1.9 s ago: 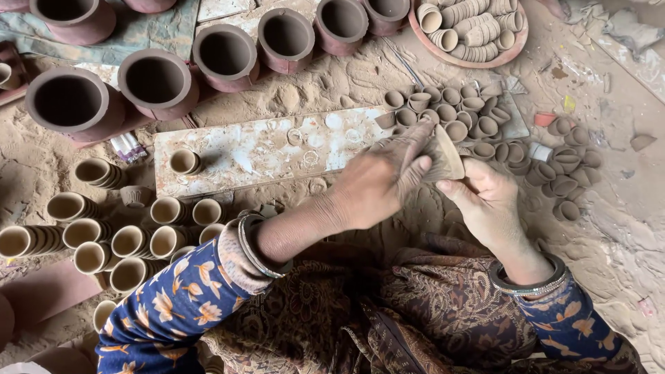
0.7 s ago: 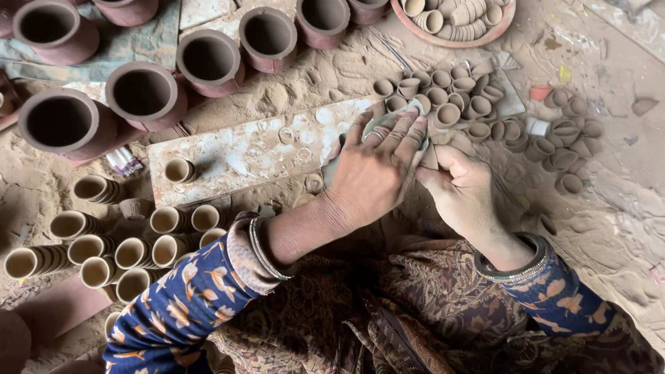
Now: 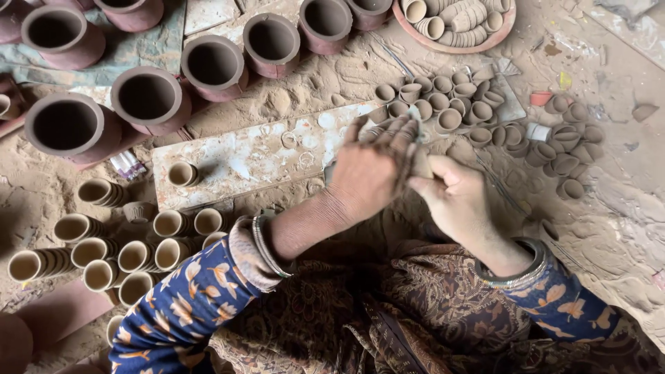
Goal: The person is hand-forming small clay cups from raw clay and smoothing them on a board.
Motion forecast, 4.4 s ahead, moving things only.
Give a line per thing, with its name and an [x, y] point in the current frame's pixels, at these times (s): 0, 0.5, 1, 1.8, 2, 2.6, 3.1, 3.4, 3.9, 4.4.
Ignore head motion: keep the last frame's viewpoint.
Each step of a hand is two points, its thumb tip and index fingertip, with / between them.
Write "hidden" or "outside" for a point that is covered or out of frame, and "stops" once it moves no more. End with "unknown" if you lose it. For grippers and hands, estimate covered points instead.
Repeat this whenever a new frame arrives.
ribbed clay cup: [421, 163] [399, 160] [416, 153] [423, 151] [425, 144] hidden hidden hidden hidden hidden
grey-blue sandpaper sheet: [372, 151] [357, 174] [375, 150] [370, 157] [371, 157] [371, 144] [359, 149] [358, 148] [362, 158] [361, 158]
left hand: [419, 159]/[415, 122] [381, 123]/[375, 142] [396, 148]/[404, 92] [400, 150]/[415, 112] [387, 142]/[391, 98] [419, 172]/[417, 118] [407, 165]/[399, 120] [404, 170]/[395, 116] [413, 175]/[399, 124] [421, 183]/[407, 129]
right hand: [418, 176]/[423, 175] [408, 183]/[407, 172] [425, 176]/[421, 164] [430, 176]/[427, 164] [433, 173]/[431, 158] [426, 171]/[426, 155] [417, 175]/[420, 170] [413, 177]/[421, 177] [421, 176]/[420, 170] [420, 181]/[422, 179]

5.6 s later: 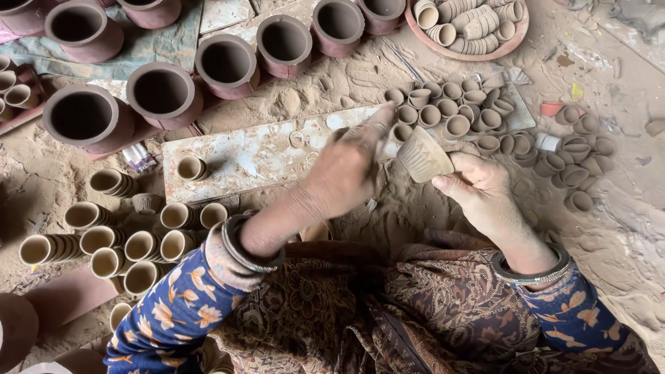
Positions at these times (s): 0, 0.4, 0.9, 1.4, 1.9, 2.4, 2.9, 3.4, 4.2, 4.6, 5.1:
ribbed clay cup: [424, 156] hidden hidden hidden hidden [409, 160] [423, 149] [411, 159] [410, 158] [409, 160] [409, 164]
grey-blue sandpaper sheet: [372, 171] [381, 144] [362, 154] [362, 164] [361, 175] [341, 173] [373, 169] [378, 183] [373, 179] [358, 159] hidden
left hand: [371, 155]/[390, 99] [442, 173]/[444, 116] [432, 135]/[439, 83] [425, 127]/[420, 72] [437, 137]/[423, 77] [347, 74]/[346, 46] [381, 95]/[412, 88] [388, 110]/[412, 108] [391, 103]/[412, 93] [440, 140]/[437, 86] [426, 103]/[424, 63]
right hand: [436, 181]/[435, 174] [433, 181]/[430, 178] [409, 189]/[408, 185] [404, 191]/[403, 188] [401, 192]/[402, 186] [425, 186]/[429, 185] [453, 154]/[438, 137] [420, 183]/[423, 182] [415, 185]/[411, 167] [423, 176]/[420, 169] [416, 185]/[413, 174]

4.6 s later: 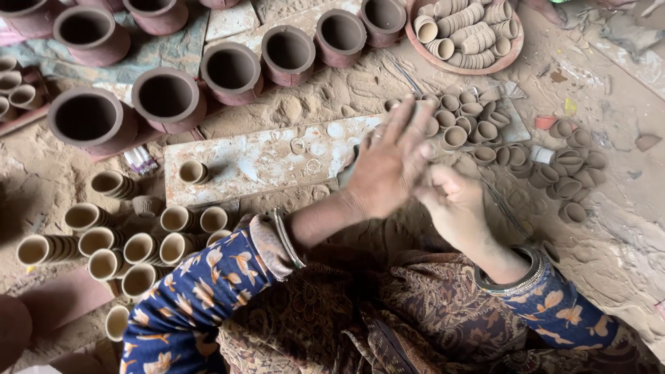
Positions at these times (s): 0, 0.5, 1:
ribbed clay cup: [403, 171] [402, 174] [422, 155]
left hand: [432, 152]/[429, 100] [418, 117]/[416, 79] [386, 129]/[392, 84]
right hand: [416, 186]/[413, 179] [410, 195]/[407, 184] [428, 179]/[425, 168]

